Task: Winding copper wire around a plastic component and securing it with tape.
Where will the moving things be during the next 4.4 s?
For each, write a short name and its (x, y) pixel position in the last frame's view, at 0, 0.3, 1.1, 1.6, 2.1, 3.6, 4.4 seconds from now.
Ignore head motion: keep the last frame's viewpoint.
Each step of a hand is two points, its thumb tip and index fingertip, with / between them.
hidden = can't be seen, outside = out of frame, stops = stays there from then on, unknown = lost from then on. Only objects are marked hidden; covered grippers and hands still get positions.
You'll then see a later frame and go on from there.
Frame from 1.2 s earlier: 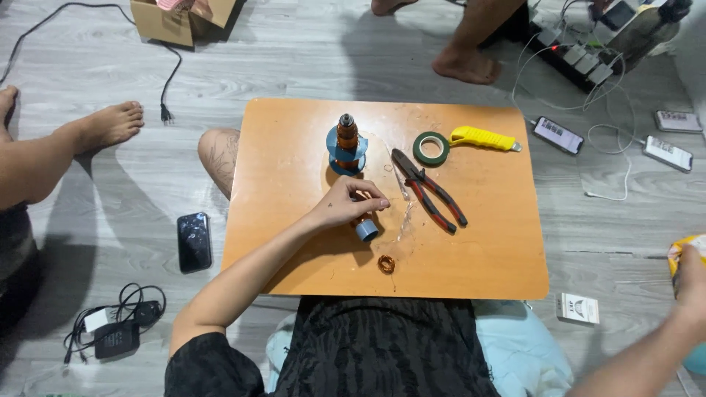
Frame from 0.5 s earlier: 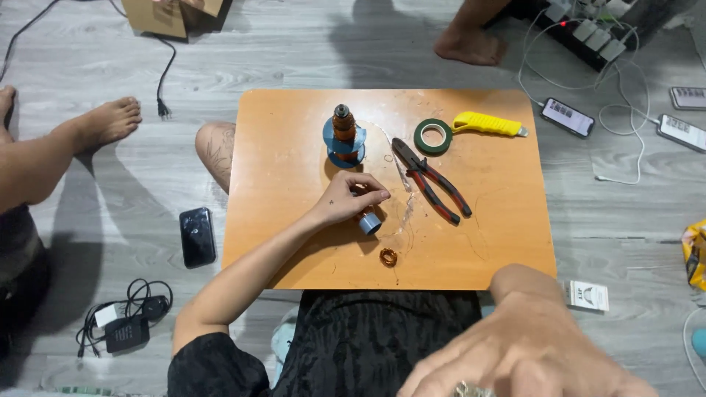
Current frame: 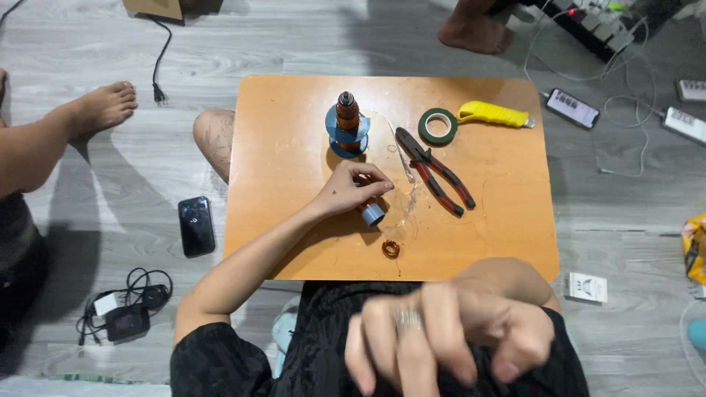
grey plastic tube wound with copper wire: (370, 208) (371, 210) (373, 213) (370, 212) (374, 210) (383, 211) (392, 194)
left hand: (389, 188)/(390, 190) (391, 190)/(392, 192) (392, 193)/(393, 196) (389, 192)/(391, 190) (392, 190)/(393, 189) (401, 208)/(388, 205) (401, 204)/(407, 177)
right hand: (502, 376)/(475, 368) (408, 304)/(405, 313) (598, 368)/outside (516, 323)/(492, 314) outside (414, 165)/(407, 161) (413, 160)/(411, 161)

